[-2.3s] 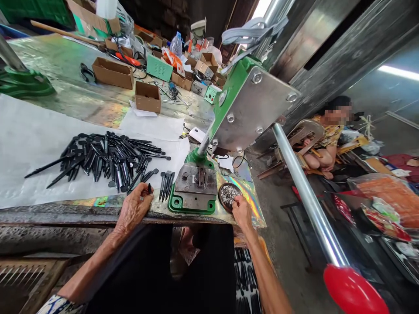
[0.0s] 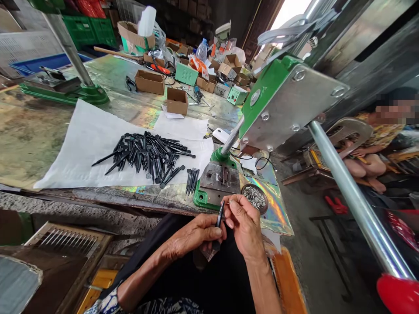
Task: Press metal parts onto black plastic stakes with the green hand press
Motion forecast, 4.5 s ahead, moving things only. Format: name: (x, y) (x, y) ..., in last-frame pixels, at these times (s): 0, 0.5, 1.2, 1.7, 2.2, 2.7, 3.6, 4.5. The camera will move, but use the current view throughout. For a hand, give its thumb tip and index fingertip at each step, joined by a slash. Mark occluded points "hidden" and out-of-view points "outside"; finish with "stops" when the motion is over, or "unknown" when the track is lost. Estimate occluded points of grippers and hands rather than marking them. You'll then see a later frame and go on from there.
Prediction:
steel press lever with red knob: (358, 209) (358, 209) (358, 209) (358, 209) (358, 209) (358, 209) (359, 209) (334, 200)
black plastic stake: (219, 222) (215, 229) (209, 231) (210, 214) (213, 193) (219, 170) (222, 164) (227, 165)
left hand: (226, 231)/(225, 238) (221, 241)/(221, 250) (211, 233)/(213, 234) (217, 219)/(222, 211) (218, 194)/(223, 197) (222, 174)/(223, 177) (223, 169)/(225, 170) (224, 171)/(227, 173)
right hand: (231, 200)/(227, 204) (228, 203)/(224, 209) (225, 209)/(223, 215) (222, 212)/(222, 213) (221, 195)/(221, 197) (225, 185)/(225, 178) (367, 201)/(324, 191) (336, 221)/(309, 201)

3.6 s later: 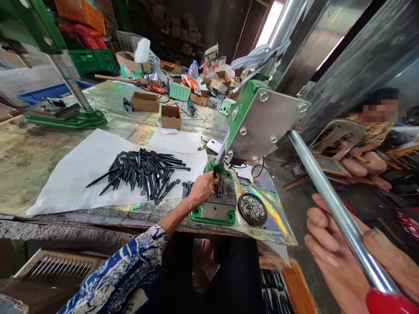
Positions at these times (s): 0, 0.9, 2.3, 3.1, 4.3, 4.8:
steel press lever with red knob: (340, 218) (316, 211) (275, 198) (279, 192) hidden hidden
black plastic stake: (215, 176) (221, 176) (224, 180) (225, 177) (179, 188) (182, 195)
left hand: (216, 180)/(219, 182) (219, 183)/(221, 184) (218, 186)/(223, 183) (220, 186)/(223, 183) (176, 197)/(177, 194) (177, 196)/(177, 194)
right hand: (349, 208)/(311, 199) (321, 232)/(298, 211) (256, 204)/(262, 205) (257, 210)/(265, 207) unknown

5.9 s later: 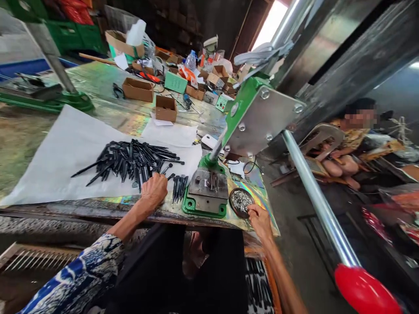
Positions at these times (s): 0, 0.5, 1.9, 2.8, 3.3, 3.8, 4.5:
black plastic stake: (166, 180) (169, 181) (185, 196) (191, 204) (191, 204) (190, 203) (200, 195)
left hand: (160, 185)/(163, 182) (166, 184)/(163, 185) (196, 196)/(190, 197) (199, 201)/(194, 204) (199, 202)/(193, 204) (199, 203)/(192, 202) (206, 198)/(208, 198)
right hand: (249, 210)/(246, 209) (245, 209)/(242, 210) (220, 208)/(217, 211) (210, 210)/(207, 216) (209, 211)/(207, 217) (210, 212)/(207, 214) (211, 203)/(209, 201)

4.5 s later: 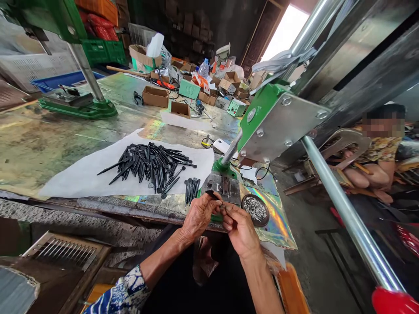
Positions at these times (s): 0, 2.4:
steel press lever with red knob: (352, 221) (330, 212)
black plastic stake: (215, 198) (228, 175)
left hand: (220, 201)/(221, 202) (225, 182)/(229, 180)
right hand: (226, 207)/(223, 205) (337, 240)/(324, 212)

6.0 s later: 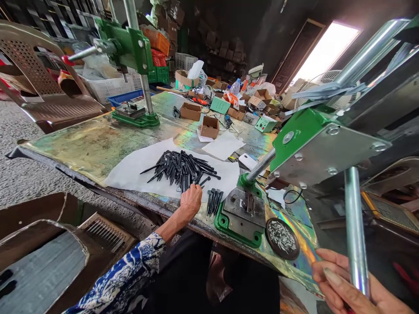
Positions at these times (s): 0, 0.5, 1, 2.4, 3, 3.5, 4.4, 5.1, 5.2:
black plastic stake: hidden (200, 188) hidden (196, 193) (221, 209) (240, 239) (227, 240) (220, 228) (221, 228)

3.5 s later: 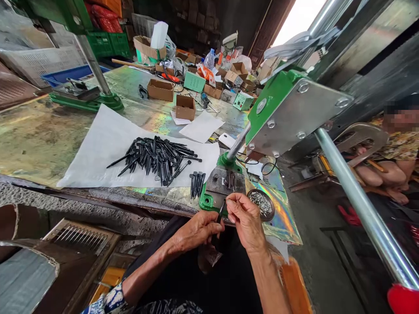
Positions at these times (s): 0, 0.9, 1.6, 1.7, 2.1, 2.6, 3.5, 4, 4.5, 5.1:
steel press lever with red knob: (367, 216) (367, 216) (367, 216) (367, 216) (367, 216) (367, 216) (367, 216) (367, 215) (350, 212) (306, 199)
black plastic stake: (221, 215) (209, 219) (200, 209) (201, 209) (201, 208) (208, 202) (228, 170) (229, 167) (234, 170) (238, 170)
left hand: (224, 228)/(221, 234) (218, 223)/(221, 223) (209, 213)/(208, 212) (210, 212)/(209, 213) (211, 213)/(209, 213) (216, 207)/(215, 209) (229, 174)/(231, 176) (229, 174)/(231, 176) (230, 176)/(233, 176) (231, 178)/(235, 175)
right hand: (228, 201)/(227, 201) (219, 219)/(220, 219) (220, 223)/(218, 218) (220, 222)/(218, 218) (220, 223)/(219, 219) (219, 209)/(221, 209) unknown

